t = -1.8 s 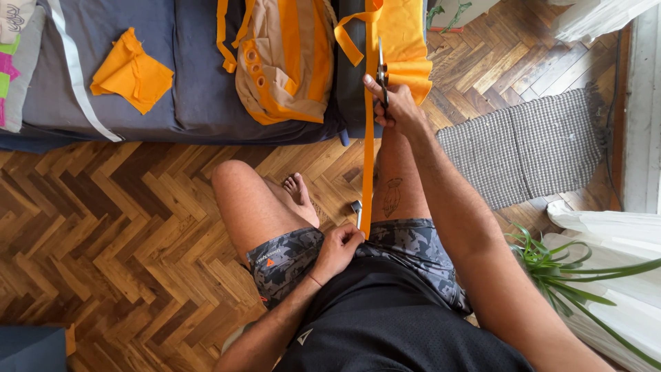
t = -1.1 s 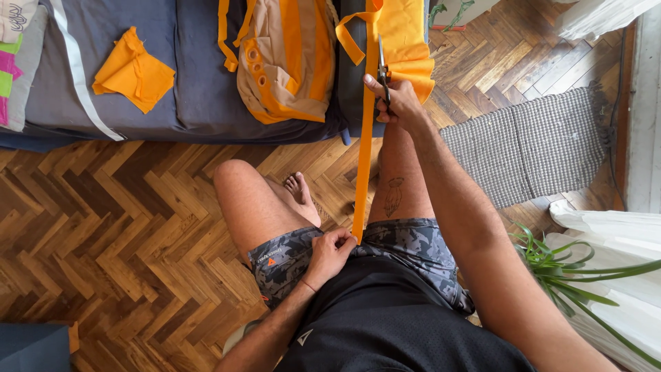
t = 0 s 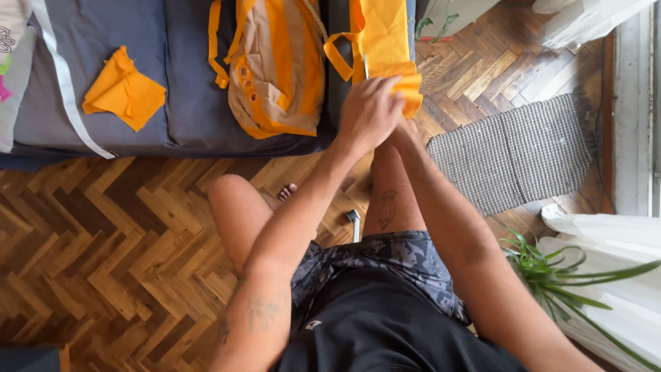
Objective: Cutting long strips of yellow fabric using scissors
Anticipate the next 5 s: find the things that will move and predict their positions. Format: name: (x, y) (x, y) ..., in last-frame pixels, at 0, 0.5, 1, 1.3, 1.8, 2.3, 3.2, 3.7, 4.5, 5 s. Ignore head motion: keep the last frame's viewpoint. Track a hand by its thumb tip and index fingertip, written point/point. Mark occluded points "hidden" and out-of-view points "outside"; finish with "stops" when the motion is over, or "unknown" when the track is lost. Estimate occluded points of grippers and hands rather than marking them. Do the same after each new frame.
black-handled scissors: (367, 70) (368, 88) (362, 86) (363, 81) (369, 87) (369, 84) (368, 70) (369, 55) (368, 34) (366, 24)
long yellow fabric panel: (386, 46) (386, 46) (379, 40) (382, 24) (382, 24) (385, 23) (383, 25) (384, 30) (385, 27) (386, 23)
narrow yellow fabric strip: (339, 56) outside outside (352, 19) (352, 19) (357, 21) (356, 24) (357, 23) (356, 18) (354, 4)
left hand: (395, 94)/(395, 75) (298, 6)/outside outside outside (383, 123)/(342, 98) (363, 102)/(346, 80) (383, 107)/(348, 84) (400, 104)/(348, 86) stops
right hand: (354, 98)/(367, 117) (349, 92)/(369, 130) (346, 93)/(365, 121) (346, 92)/(362, 122) (354, 88)/(362, 113) (350, 88)/(361, 115) (352, 73)/(364, 96) (351, 56)/(363, 81) (349, 33)/(362, 60) (348, 22)/(363, 48)

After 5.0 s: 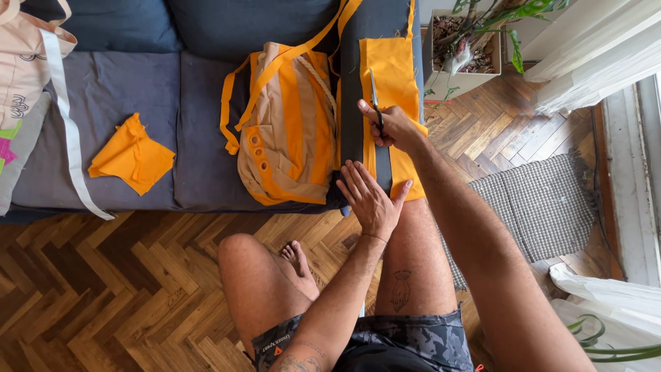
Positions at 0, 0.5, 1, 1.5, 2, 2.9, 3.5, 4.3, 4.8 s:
black-handled scissors: (376, 105) (374, 91) (374, 82) (372, 71) (369, 64) (478, 180) (469, 211) (404, 207) (412, 184)
long yellow fabric panel: (397, 107) (397, 104) (399, 104) (398, 109) (396, 109) (397, 120) (389, 112) (390, 93) (382, 97)
narrow yellow fabric strip: (365, 88) (362, 77) (363, 69) (360, 61) (356, 57) (273, 55) (259, 78) stops
left hand: (411, 182)/(358, 163) (410, 181)/(357, 163) (410, 181)/(358, 162) (410, 179)/(358, 161) (411, 179)/(358, 161) (286, 81)/(245, 46) (387, 102)/(382, 72) (374, 169)/(371, 163) (382, 161)/(368, 154)
right hand: (359, 103)/(372, 125) (358, 90)/(371, 112) (357, 82)/(372, 105) (356, 74)/(372, 94) (353, 66)/(369, 84) (442, 192)/(447, 195) (432, 220)/(435, 222) (380, 225)/(391, 216) (395, 199)/(398, 206)

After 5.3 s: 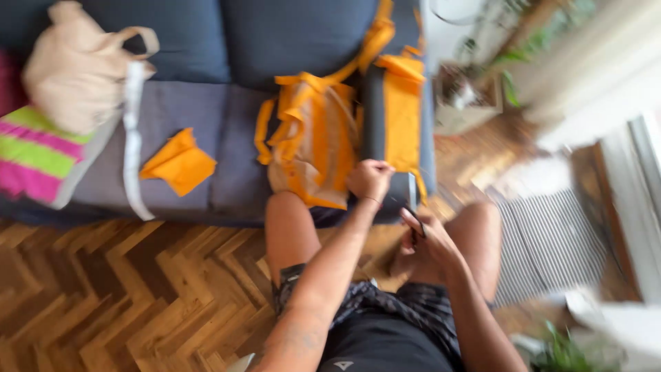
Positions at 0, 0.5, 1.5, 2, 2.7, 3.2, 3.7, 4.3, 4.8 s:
black-handled scissors: (413, 209) (395, 206) (393, 191) (394, 190) (394, 185) stops
long yellow fabric panel: (403, 118) (400, 118) (399, 127) (398, 123) (398, 127) stops
left hand: (390, 168)/(385, 165) (384, 167)/(377, 167) (384, 167)/(377, 165) (383, 168)/(383, 159) (388, 169)/(389, 166) (388, 171)/(390, 168) (386, 180)/(392, 177) (385, 187)/(389, 186) (386, 192)/(382, 197)
right hand: (401, 209)/(403, 227) (381, 208)/(384, 222) (376, 200)/(384, 211) (381, 197)/(387, 211) stops

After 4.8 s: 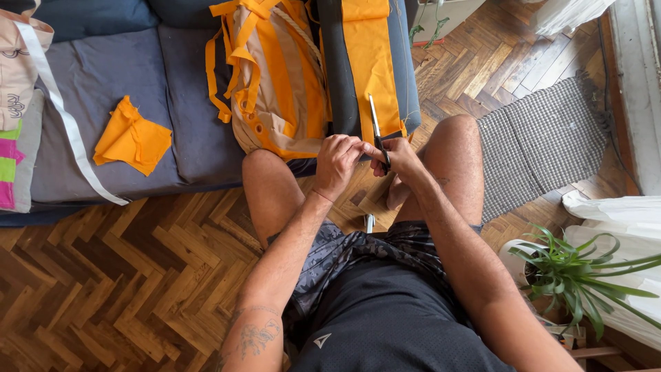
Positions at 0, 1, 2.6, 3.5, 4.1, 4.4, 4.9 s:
left hand: (364, 144)/(361, 150) (364, 164)/(366, 164) (213, 144)/(193, 120) (362, 153)/(361, 156) (359, 167)/(362, 166) (363, 175)/(366, 175) (362, 184)/(364, 185)

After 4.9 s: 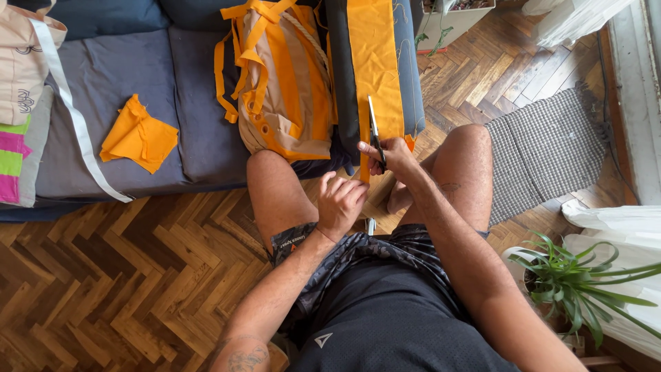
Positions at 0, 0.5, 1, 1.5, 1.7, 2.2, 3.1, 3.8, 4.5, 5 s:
left hand: (366, 187)/(368, 187) (363, 200)/(365, 200) (361, 210)/(363, 211) (363, 222)/(365, 223) (362, 225)/(364, 226) (360, 228)/(362, 229) (382, 148)/(342, 135) (374, 154)/(355, 149) (377, 162)/(375, 161) (379, 157)/(377, 155)
right hand: (357, 144)/(371, 159) (357, 143)/(368, 157) (356, 141)/(367, 156) (354, 138)/(366, 157) (355, 142)/(369, 157) (354, 137)/(369, 154) (351, 128)/(364, 150) (355, 133)/(367, 150) (355, 138)/(366, 154) (360, 134)/(368, 149)

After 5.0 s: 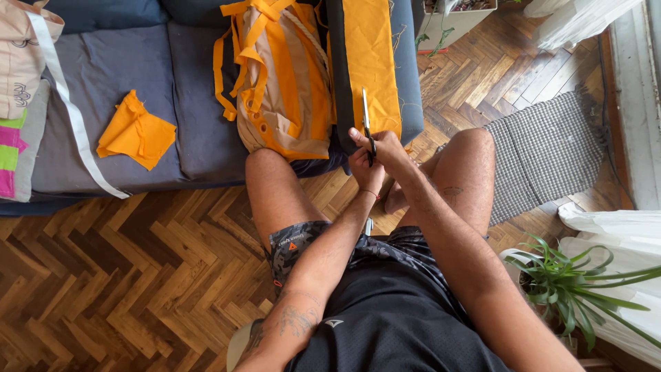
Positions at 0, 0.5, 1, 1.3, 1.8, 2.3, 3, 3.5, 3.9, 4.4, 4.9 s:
black-handled scissors: (367, 127) (367, 122) (367, 117) (368, 110) (368, 100) (369, 98) (368, 99) (365, 95) (362, 97) (363, 89) (361, 81)
long yellow fabric panel: (372, 70) (372, 64) (372, 59) (373, 60) (374, 58) (374, 60) (372, 58) stops
left hand: (377, 156)/(375, 154) (379, 152)/(374, 156) (384, 144)/(379, 150) (386, 143)/(382, 147) (394, 140)/(389, 143) (391, 145)/(382, 151) (349, 69)/(345, 76) (357, 69)/(355, 75) (356, 69)/(354, 76) (358, 73)/(355, 80) (357, 74)/(355, 80)
right hand: (359, 132)/(366, 148) (351, 129)/(361, 145) (349, 121)/(360, 137) (347, 116)/(359, 133) (349, 102)/(359, 122) (353, 96)/(359, 120) (358, 96)/(359, 121) (350, 98)/(358, 120) (346, 100)/(357, 121) (345, 93)/(357, 112) (344, 84)/(355, 104)

